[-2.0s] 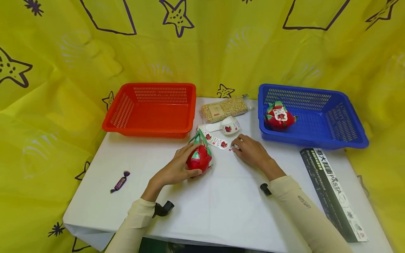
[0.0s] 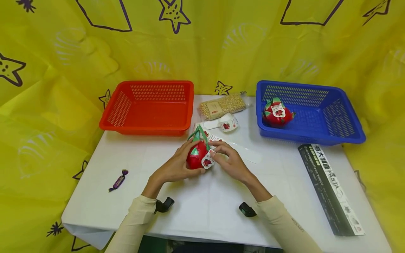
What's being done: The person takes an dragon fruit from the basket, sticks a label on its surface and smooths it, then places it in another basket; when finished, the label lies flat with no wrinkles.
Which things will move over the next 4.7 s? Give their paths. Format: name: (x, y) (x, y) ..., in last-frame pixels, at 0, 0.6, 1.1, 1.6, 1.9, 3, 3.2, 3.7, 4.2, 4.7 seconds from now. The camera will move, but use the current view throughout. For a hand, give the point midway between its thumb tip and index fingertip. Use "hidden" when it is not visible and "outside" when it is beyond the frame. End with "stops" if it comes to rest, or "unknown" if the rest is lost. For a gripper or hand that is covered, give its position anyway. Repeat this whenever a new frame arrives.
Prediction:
left hand: (205, 155) (206, 152) (205, 148) (206, 145) (205, 151) (207, 146) (206, 145) (205, 153) (203, 150) (202, 149)
right hand: (214, 155) (209, 155) (211, 150) (211, 160) (211, 162) (213, 166) (211, 175) (211, 176) (211, 170) (211, 168)

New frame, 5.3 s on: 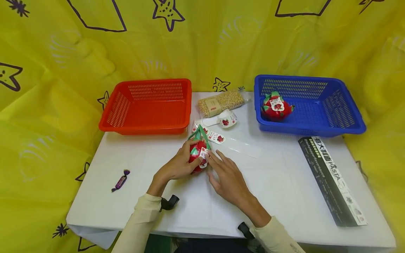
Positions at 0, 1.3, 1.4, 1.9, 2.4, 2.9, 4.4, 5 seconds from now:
red dragon fruit with green leaves: (199, 154) (194, 153) (194, 154) (198, 153) (195, 152) (222, 133) (307, 111) (303, 112)
white sticker label with fruit picture: (204, 157) (198, 156) (198, 156) (202, 155) (201, 154) (227, 136) (308, 112) (305, 112)
left hand: (201, 149) (197, 148) (198, 149) (202, 150) (200, 149) (203, 143) (197, 161) (197, 161)
right hand: (210, 165) (202, 155) (203, 155) (202, 154) (197, 152) (221, 129) (306, 108) (307, 108)

